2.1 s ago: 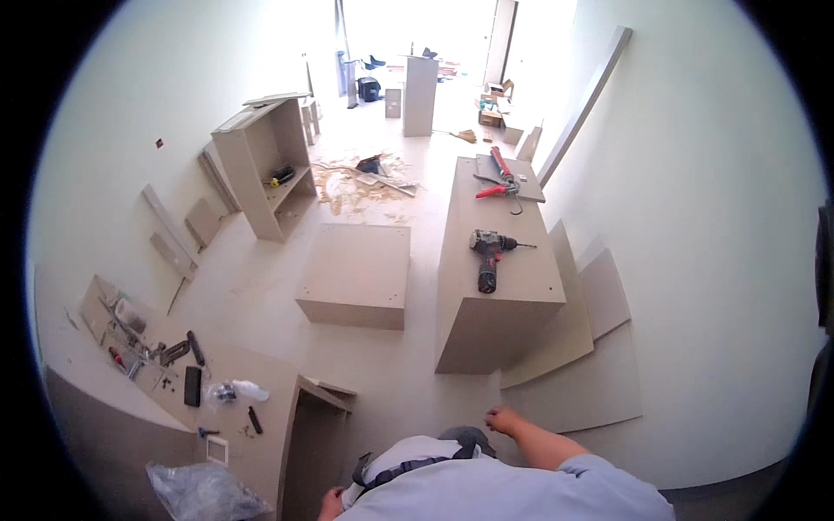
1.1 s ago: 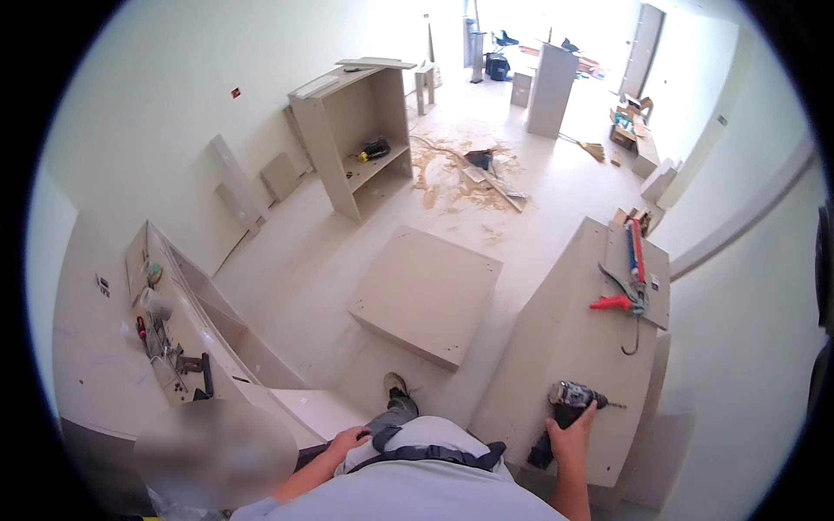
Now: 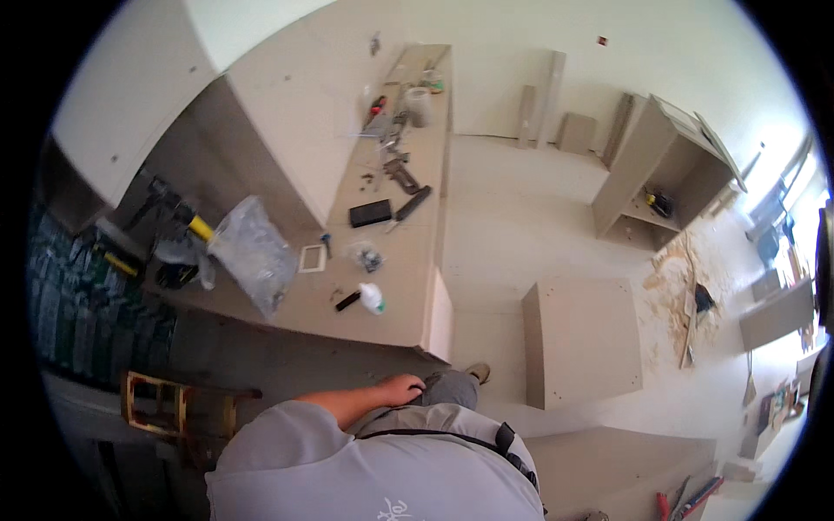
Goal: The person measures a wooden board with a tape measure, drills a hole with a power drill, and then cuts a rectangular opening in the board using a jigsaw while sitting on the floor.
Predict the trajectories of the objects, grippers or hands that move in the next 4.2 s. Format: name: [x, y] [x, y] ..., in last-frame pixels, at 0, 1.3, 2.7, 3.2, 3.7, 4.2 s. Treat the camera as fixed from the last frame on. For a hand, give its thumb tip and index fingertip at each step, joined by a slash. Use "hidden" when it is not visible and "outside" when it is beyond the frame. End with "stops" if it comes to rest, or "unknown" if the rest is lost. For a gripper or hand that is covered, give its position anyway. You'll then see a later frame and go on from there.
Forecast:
grey and red cordless drill: [597, 516] [412, 449] [555, 473] [574, 472] [580, 394] [567, 339]
black and green battery pack: hidden [177, 277] [409, 354] [520, 300] [556, 229] [589, 232]
left hand: [419, 393]/[421, 388] [169, 264]/[177, 266] [397, 373]/[412, 353] [512, 311]/[514, 301] [545, 233]/[546, 228] [578, 220]/[592, 230]
right hand: [581, 514]/[608, 520] [380, 447]/[394, 447] [530, 474]/[540, 468] [550, 463]/[563, 460] [566, 381]/[572, 384] [566, 324]/[567, 333]

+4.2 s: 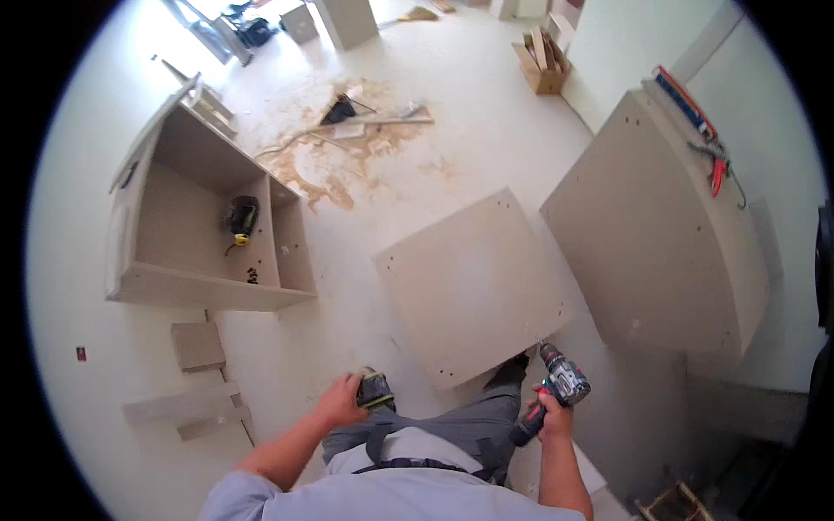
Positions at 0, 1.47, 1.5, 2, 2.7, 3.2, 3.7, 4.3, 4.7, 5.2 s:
grey and red cordless drill: [558, 386] [479, 389] [480, 389] [483, 383] [474, 353] stops
black and green battery pack: [374, 389] [436, 290] [436, 290] [447, 302] stops
yellow tape measure: [241, 240] [241, 240] [241, 240] [241, 240] [241, 240] [241, 240] [241, 240] [241, 240] [240, 225] [239, 208]
left hand: [366, 411]/[362, 378] [421, 293]/[441, 271] [422, 294]/[442, 272] [431, 293]/[442, 266] [420, 230]/[418, 231] [421, 230]/[417, 231] [421, 232]/[424, 230] [349, 227]/[345, 219] [243, 220]/[234, 221] [239, 200]/[227, 202]
right hand: [540, 396]/[544, 384] [470, 395]/[488, 394] [469, 394]/[488, 393] [472, 392]/[496, 385] [476, 376]/[496, 359] [475, 376]/[499, 359] [490, 390]/[511, 379] [503, 393]/[520, 383] [493, 403]/[511, 396] [474, 382]/[489, 373]

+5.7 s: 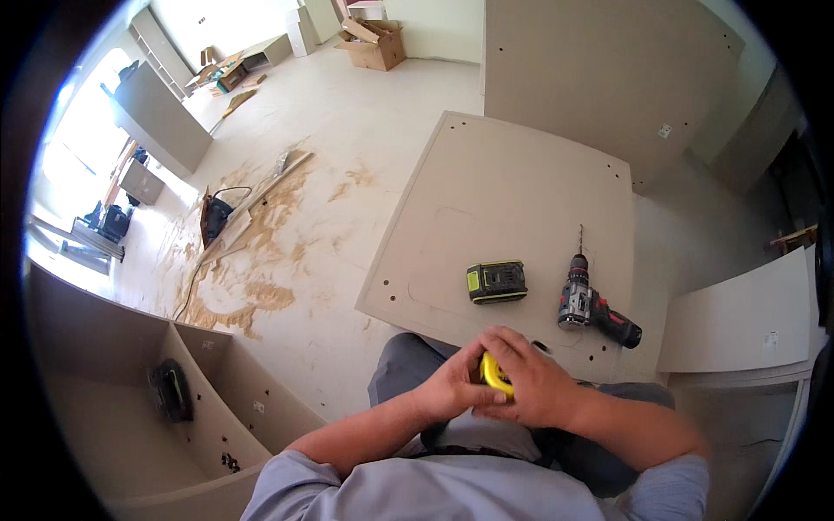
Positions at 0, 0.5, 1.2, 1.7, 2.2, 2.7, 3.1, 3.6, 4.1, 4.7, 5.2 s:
black and green battery pack: [496, 281] [496, 281] [496, 281] [496, 281] [496, 281] [496, 281] [496, 281] [496, 281] [496, 281] [500, 288] [523, 191]
yellow tape measure: [496, 373] [537, 352] [543, 347] [547, 341] [614, 370] [643, 375] [641, 379] [641, 379] [642, 378] [631, 376] [629, 377]
left hand: [500, 392]/[505, 345] [385, 279]/[381, 275] [376, 266]/[373, 269] [372, 267]/[370, 269] [364, 266]/[364, 266] [360, 265]/[360, 262] [358, 264]/[356, 262] [357, 265]/[354, 266] [360, 267]/[355, 267] [471, 303]/[489, 257] [498, 211]/[495, 174]
right hand: [483, 401]/[491, 332] [529, 376]/[544, 338] [539, 369]/[546, 325] [542, 362]/[550, 323] [607, 392]/[614, 368] [623, 380]/[635, 371] [624, 362]/[635, 368] stops

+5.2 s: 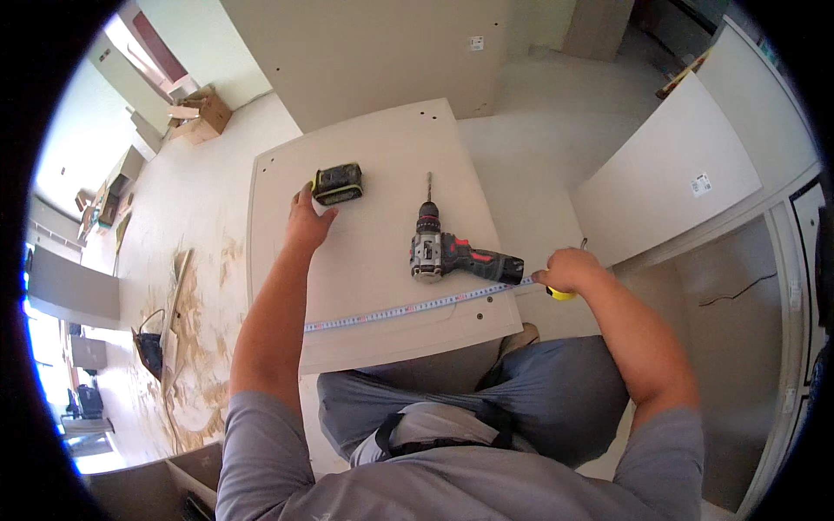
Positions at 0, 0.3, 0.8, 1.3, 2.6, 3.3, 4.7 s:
yellow tape measure: [560, 289] [565, 291] [563, 287] [555, 293] [556, 294] [557, 298] [582, 335]
left hand: [329, 214]/[309, 184] [248, 282]/[236, 276] [255, 330]/[256, 329] [259, 330]/[259, 330] [270, 330]/[261, 330] [265, 333]/[263, 341] [321, 342]/[300, 308]
right hand: [536, 281]/[556, 274] [538, 280]/[560, 277] [544, 274]/[566, 272] [547, 271]/[569, 271] [547, 270]/[569, 271] [552, 276]/[573, 275] [569, 316]/[571, 315]

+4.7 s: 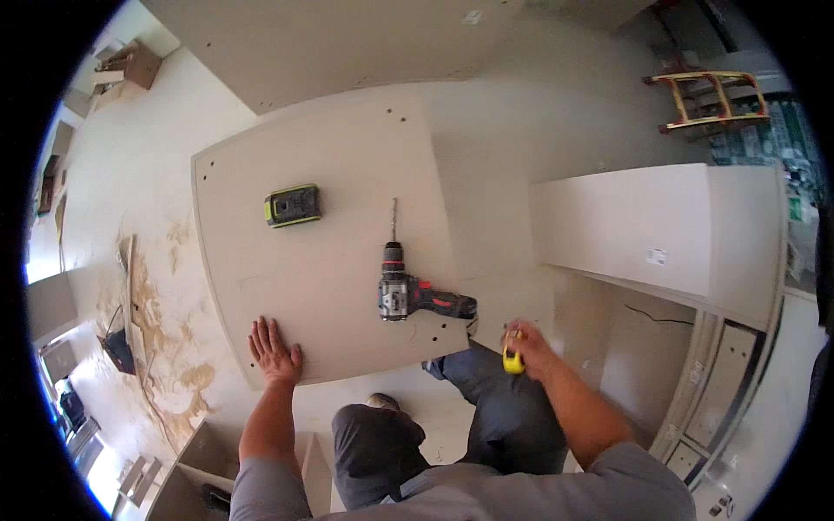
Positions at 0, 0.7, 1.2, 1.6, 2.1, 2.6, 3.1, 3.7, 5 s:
yellow tape measure: [513, 357] [611, 452] [747, 352] [709, 142] outside outside [724, 47] [760, 124] [801, 185]
left hand: [293, 347]/[268, 320] [581, 456]/[576, 416] [728, 388]/[737, 315] [649, 180]/[620, 144] outside [672, 5]/[665, 7] [708, 50]/[706, 52] [764, 126]/[761, 130] [803, 187]/[802, 189]
right hand: [505, 342]/[507, 336] [619, 458]/[614, 444] [768, 354]/[767, 339] [790, 139]/[776, 136] unknown

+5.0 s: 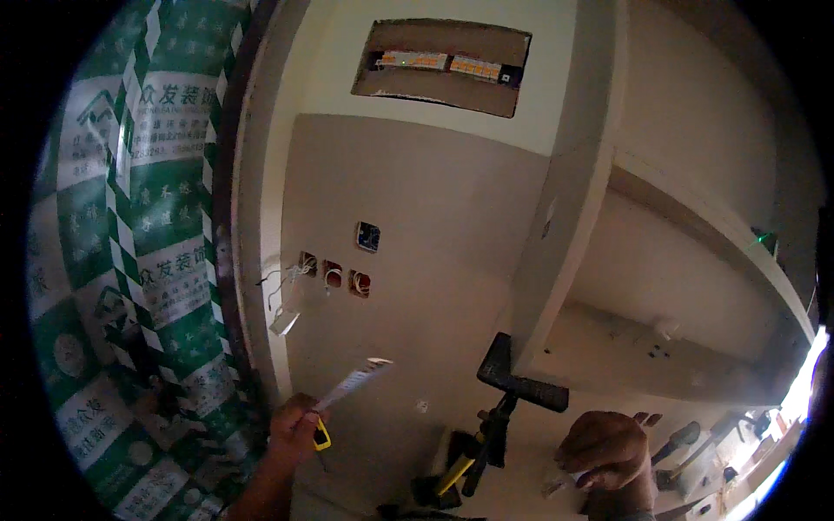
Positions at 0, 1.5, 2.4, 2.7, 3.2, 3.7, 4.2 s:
yellow tape measure: [319, 435] hidden hidden hidden [214, 322] [216, 329] [213, 332]
left hand: [310, 417]/[316, 419] [209, 348]/[211, 358] [210, 340]/[212, 353] [207, 336]/[210, 348] [215, 294]/[218, 305] [219, 303]/[220, 317] [218, 307]/[219, 317]
right hand: [580, 488]/[572, 469] [516, 124]/[513, 131] [542, 133]/[535, 131] [540, 135]/[534, 135] [555, 136]/[549, 138] stops

